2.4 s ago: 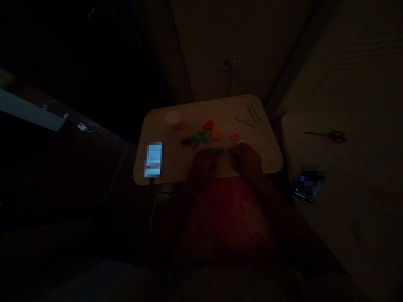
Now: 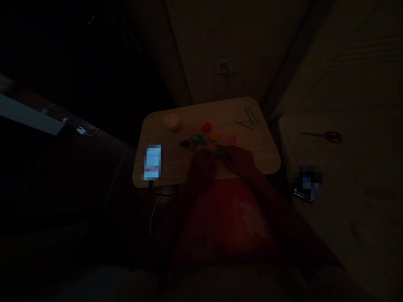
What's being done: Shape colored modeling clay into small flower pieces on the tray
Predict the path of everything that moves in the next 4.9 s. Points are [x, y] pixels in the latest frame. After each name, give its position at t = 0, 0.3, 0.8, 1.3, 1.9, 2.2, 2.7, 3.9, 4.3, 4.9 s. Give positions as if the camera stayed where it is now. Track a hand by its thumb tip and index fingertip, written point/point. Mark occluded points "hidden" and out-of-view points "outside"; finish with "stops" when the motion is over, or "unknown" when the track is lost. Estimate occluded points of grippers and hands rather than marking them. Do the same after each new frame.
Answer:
right hand: [223, 156]/[218, 147] [223, 158]/[223, 156] [229, 160]/[225, 161] [229, 161]/[226, 163] [229, 161]/[224, 163] [229, 161]/[225, 162] [229, 161]/[224, 162] [229, 158]/[225, 159] [229, 156]/[226, 157] [228, 155]/[225, 156]

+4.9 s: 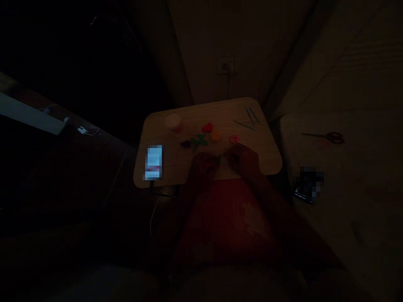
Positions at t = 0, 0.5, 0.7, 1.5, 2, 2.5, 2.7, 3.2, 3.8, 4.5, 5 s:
light blue plastic clay knife: [225, 155] [225, 156] [225, 157] [225, 158] [225, 160] [225, 161] [225, 161] [225, 162] [224, 163] [235, 152] [239, 155]
left hand: [215, 167]/[219, 167] [215, 166]/[219, 166] [215, 166]/[219, 166] [215, 166]/[220, 166] [216, 166]/[220, 166] [217, 167]/[222, 164] [216, 168]/[221, 165] [214, 166]/[219, 166] [214, 165]/[218, 166] [219, 160]/[219, 155] [216, 158]/[211, 153]
right hand: [229, 155]/[226, 156] [230, 158]/[226, 158] [230, 158]/[227, 159] [229, 160]/[226, 161] [230, 162]/[226, 162] [229, 162]/[226, 163] [229, 162]/[226, 162] [229, 163]/[226, 164] [227, 164]/[225, 165] [238, 155]/[235, 149] [229, 156]/[228, 151]

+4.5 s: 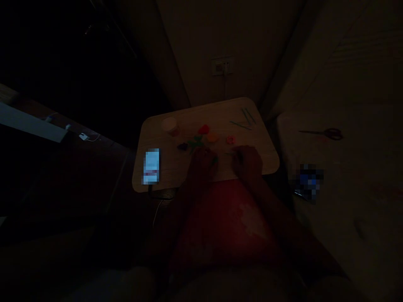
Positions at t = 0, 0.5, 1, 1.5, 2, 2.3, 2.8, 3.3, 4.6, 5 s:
small green clay leaf: [215, 160] [208, 159] [207, 159] [204, 157] [192, 149] [188, 149] [188, 148] hidden hidden hidden
light blue plastic clay knife: [231, 153] [233, 155] [236, 159] stops
left hand: [216, 162]/[216, 157] [212, 160]/[207, 155] [196, 153]/[195, 155] [189, 151]/[190, 152] [187, 150]/[189, 152] [187, 150]/[189, 151] [186, 151]/[189, 151] [188, 152]/[190, 151] [187, 152]/[188, 151] [187, 151]/[188, 149]
right hand: [235, 155]/[232, 150] [225, 158]/[224, 153] [210, 162]/[217, 162] [206, 163]/[206, 160] [197, 150]/[196, 152] [193, 150]/[193, 151] [193, 149]/[192, 149] unknown

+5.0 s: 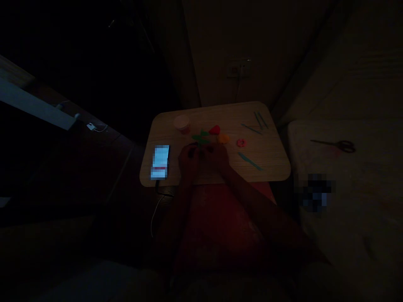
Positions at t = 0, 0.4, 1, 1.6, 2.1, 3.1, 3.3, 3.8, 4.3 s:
light blue plastic clay knife: [250, 161] [250, 161] [250, 161] [250, 161] [250, 161] [248, 159] [248, 158] [248, 160] [257, 143]
green clay stem with leaves: [201, 138] [204, 145] stops
orange clay lump: [224, 138] [224, 138] [224, 138] [224, 138] [224, 138] [224, 138] [224, 138] [228, 143] [231, 148]
left hand: [197, 149]/[197, 147] [198, 149]/[199, 147] [198, 152]/[196, 152] [192, 150]/[195, 143] [192, 152]/[190, 146] [189, 152]/[190, 144] [215, 147]/[219, 139] [225, 144]/[230, 133] [231, 154]/[235, 143]
right hand: [202, 149]/[201, 148] [210, 153]/[210, 155] [215, 155]/[213, 156] [225, 154]/[221, 155] [224, 155]/[220, 156] [239, 155]/[234, 155] [244, 158]/[248, 151] [252, 160]/[251, 156] [254, 146]/[255, 140]

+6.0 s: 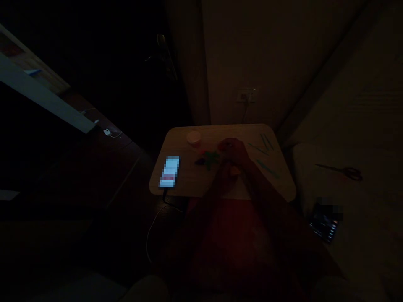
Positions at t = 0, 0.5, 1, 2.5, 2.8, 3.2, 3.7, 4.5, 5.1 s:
pink clay flower: [220, 148] [209, 152] [199, 154] stops

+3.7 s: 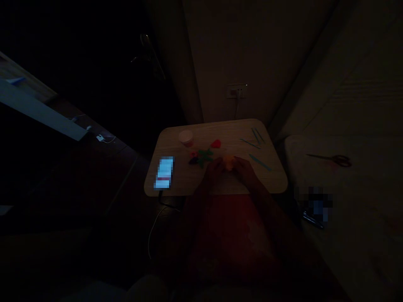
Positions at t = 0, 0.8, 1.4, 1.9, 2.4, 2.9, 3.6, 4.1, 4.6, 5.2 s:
orange clay lump: [229, 162] [230, 172] [229, 170] [230, 168] [228, 163] [226, 164] [227, 170] [226, 167] stops
left hand: [228, 161]/[226, 166] [231, 165]/[228, 173] [230, 163]/[226, 171] [229, 162]/[226, 170] [229, 163]/[228, 164] [226, 159]/[225, 163] [229, 163]/[225, 169] [225, 159]/[223, 166] [225, 160]/[225, 158] [226, 162]/[229, 158]

